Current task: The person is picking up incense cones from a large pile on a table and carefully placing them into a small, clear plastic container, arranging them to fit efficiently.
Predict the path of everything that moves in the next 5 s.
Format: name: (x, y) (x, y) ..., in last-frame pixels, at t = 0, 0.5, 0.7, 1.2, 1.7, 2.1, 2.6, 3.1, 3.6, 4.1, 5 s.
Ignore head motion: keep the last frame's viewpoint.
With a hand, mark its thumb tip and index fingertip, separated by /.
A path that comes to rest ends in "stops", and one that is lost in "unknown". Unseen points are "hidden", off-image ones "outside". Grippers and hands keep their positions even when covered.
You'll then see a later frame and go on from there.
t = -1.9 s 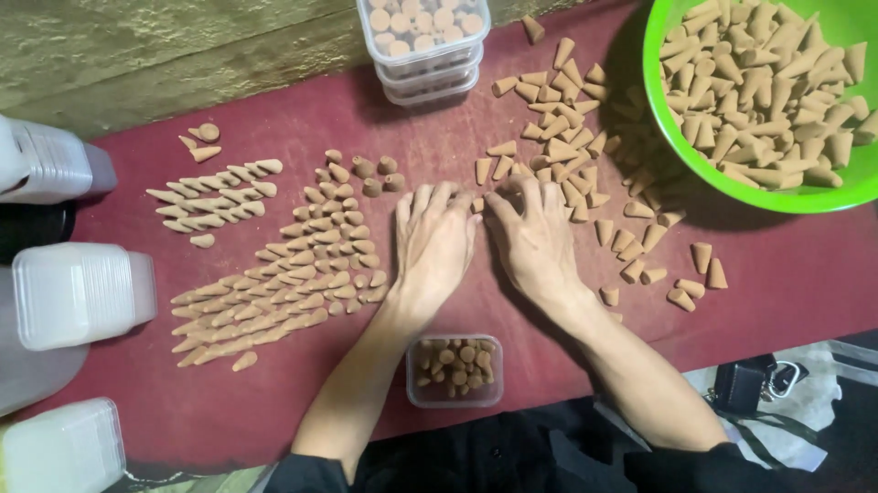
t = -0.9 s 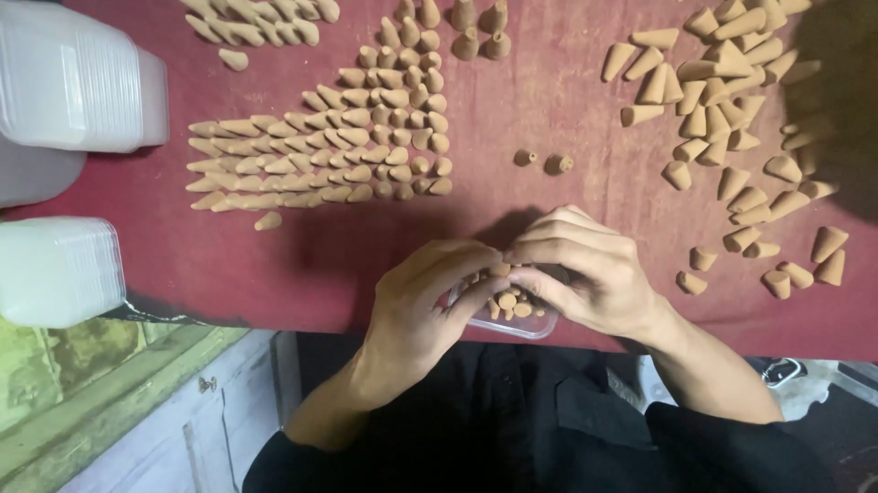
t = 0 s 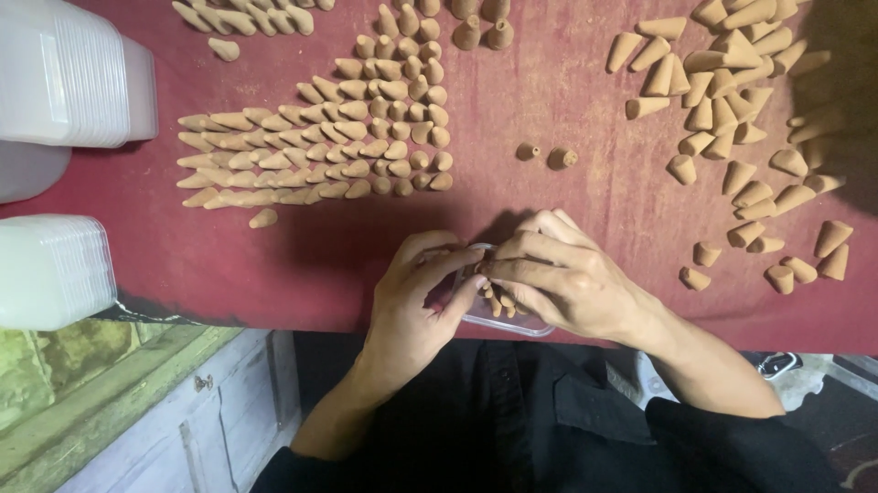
tan incense cone: (646, 107) (646, 107) (646, 107) (641, 108) (640, 106) (633, 117) (513, 281) (482, 270) (479, 270) hidden hidden
tan incense cone: hidden hidden hidden hidden hidden (655, 112) (539, 275) (504, 299) (495, 301) (487, 298) hidden
left hand: (481, 272)/(479, 255) (477, 263)/(472, 256) (525, 255)/(507, 239) (626, 141)/(633, 115) (631, 128)/(631, 105) (629, 135)/(638, 114) (552, 280)/(546, 259) (507, 324)/(499, 293) (501, 329)/(487, 291) (493, 316)/(481, 294) (497, 328)/(497, 305)
right hand: (492, 278)/(491, 278) (505, 269)/(511, 261) (575, 189)/(583, 173) (656, 130)/(670, 106) (656, 121)/(660, 111) (649, 121)/(651, 120) (522, 284)/(533, 274) (500, 300)/(508, 304) (495, 309)/(502, 305) (494, 308)/(500, 309) (500, 307)/(508, 303)

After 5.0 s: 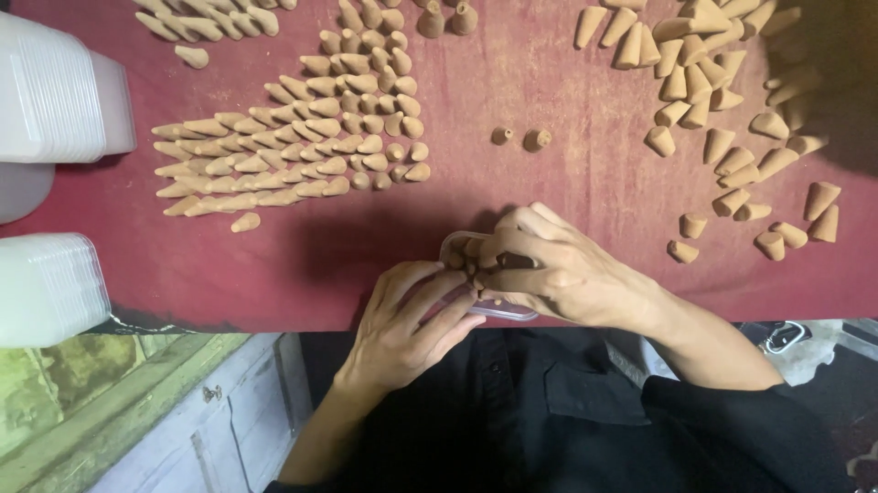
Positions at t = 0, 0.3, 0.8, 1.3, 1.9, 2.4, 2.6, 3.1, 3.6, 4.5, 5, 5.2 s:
tan incense cone: hidden hidden hidden hidden hidden (782, 106) (783, 112) (647, 192) (480, 293) (456, 282) stops
left hand: (484, 314)/(481, 290) (525, 324)/(512, 290) (650, 215)/(670, 171) (652, 161)/(666, 142) (729, 132)/(783, 70) (750, 121)/(781, 92) (753, 123)/(774, 110) (637, 204)/(661, 182) (479, 293)/(479, 281) (465, 319)/(453, 281) stops
right hand: (480, 290)/(490, 287) (513, 287)/(519, 280) (737, 173)/(769, 156) (723, 173)/(751, 153) (783, 139)/(857, 98) (780, 118)/(799, 100) (782, 121)/(797, 114) (653, 196)/(672, 178) (477, 299)/(475, 294) (462, 299)/(462, 297) (460, 299)/(459, 293) (490, 296)/(491, 277)

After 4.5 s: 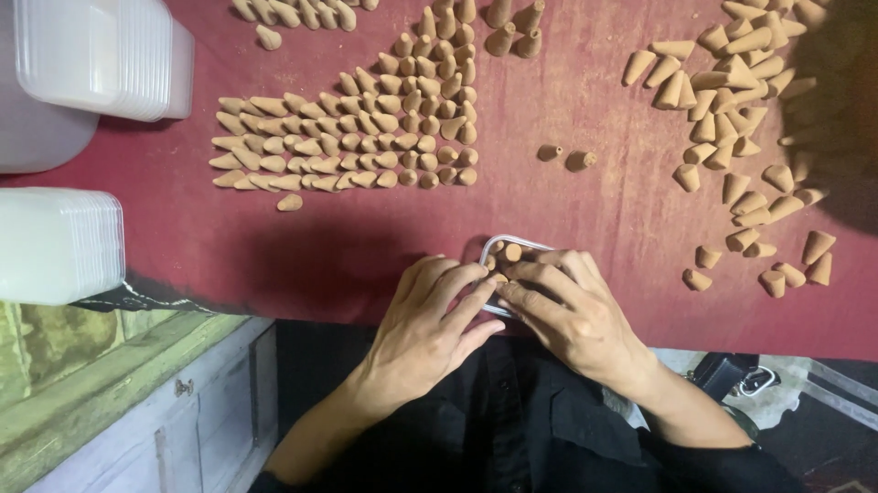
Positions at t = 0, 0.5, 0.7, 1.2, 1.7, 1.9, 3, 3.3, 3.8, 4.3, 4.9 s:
small clear plastic container of cones: (519, 271) (519, 271) (519, 271) (519, 271) (519, 271) (519, 271) (388, 261) (368, 273) stops
clear plastic lid: (38, 246) (38, 246) (38, 246) (38, 246) (38, 246) (38, 246) (38, 246) (38, 246) (38, 246) (53, 242) (54, 260)
tan incense cone: (499, 279) (497, 275) (496, 277) (523, 279) hidden hidden hidden hidden hidden hidden hidden
left hand: (503, 317)/(498, 277) (504, 310)/(495, 277) (505, 315)/(500, 281) (516, 315)/(525, 286) (512, 317)/(519, 288) (506, 314)/(505, 296) (349, 317)/(313, 297) (287, 333)/(252, 311) (44, 312)/outside (62, 287)/outside (53, 311)/outside
right hand: (505, 296)/(504, 294) (502, 296)/(501, 290) (529, 297)/(533, 277) (521, 326)/(529, 293) (515, 323)/(520, 287) (509, 331)/(533, 274) (390, 335)/(350, 252) (342, 347)/(309, 257) (91, 303)/(46, 253) (4, 269)/(1, 208) (30, 267)/outside

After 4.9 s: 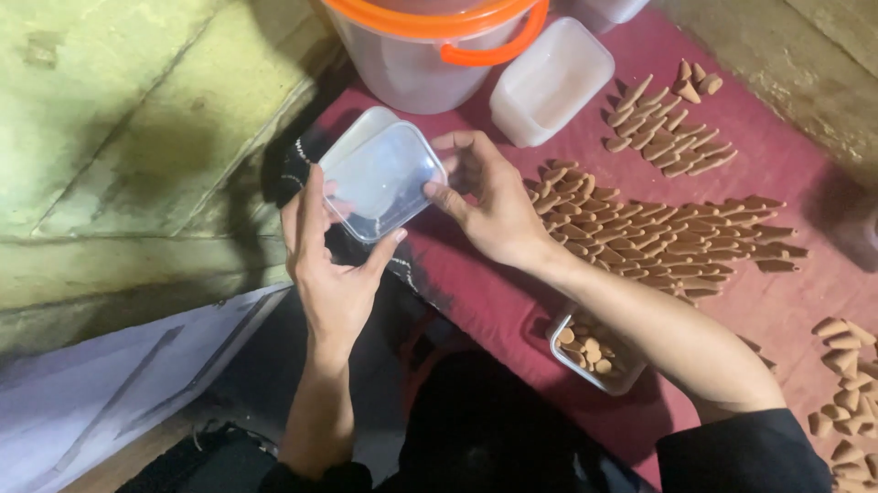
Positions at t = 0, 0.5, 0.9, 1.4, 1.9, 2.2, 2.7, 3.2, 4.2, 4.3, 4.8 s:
small clear plastic container of cones: (597, 349) (597, 349) (597, 349) (609, 353) (612, 349) (615, 348) (617, 347) (619, 350) (657, 401) (675, 418) (736, 462)
clear plastic lid: (386, 181) (527, 293) (605, 347) (595, 348) (598, 346) (602, 346) (605, 344) (609, 349) (649, 399) (666, 417) (726, 458)
left hand: (402, 229)/(315, 168) (511, 298)/(516, 243) (599, 323)/(607, 288) (595, 323)/(599, 298) (603, 317)/(612, 298) (605, 314)/(615, 298) (618, 336)/(619, 302) (636, 368)/(652, 325) (661, 463)/(681, 354) (654, 470)/(706, 374) (712, 460)/(741, 414)
right hand: (426, 193)/(435, 142) (592, 307)/(582, 271) (670, 369)/(681, 341) (665, 357)/(669, 341) (666, 350)/(669, 336) (667, 345)/(667, 335) (667, 366)/(682, 340) (639, 373)/(662, 329) (685, 427)/(706, 433) (695, 449)/(734, 438) (716, 480)/(784, 470)

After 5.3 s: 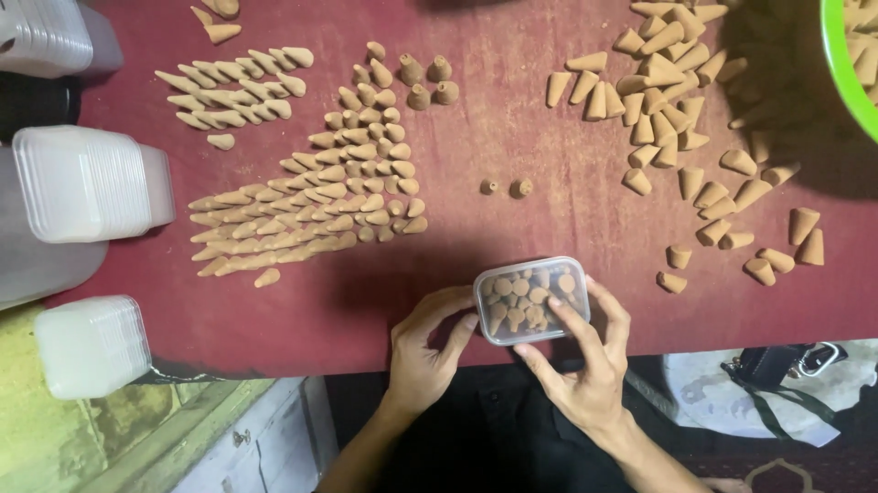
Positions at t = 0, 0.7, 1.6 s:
small clear plastic container of cones: (531, 301) (577, 171) outside
clear plastic lid: (531, 299) (577, 165) outside
left hand: (475, 316)/(476, 296) (513, 250)/(484, 198) outside
right hand: (519, 345)/(555, 302) (568, 251)/(628, 177) outside

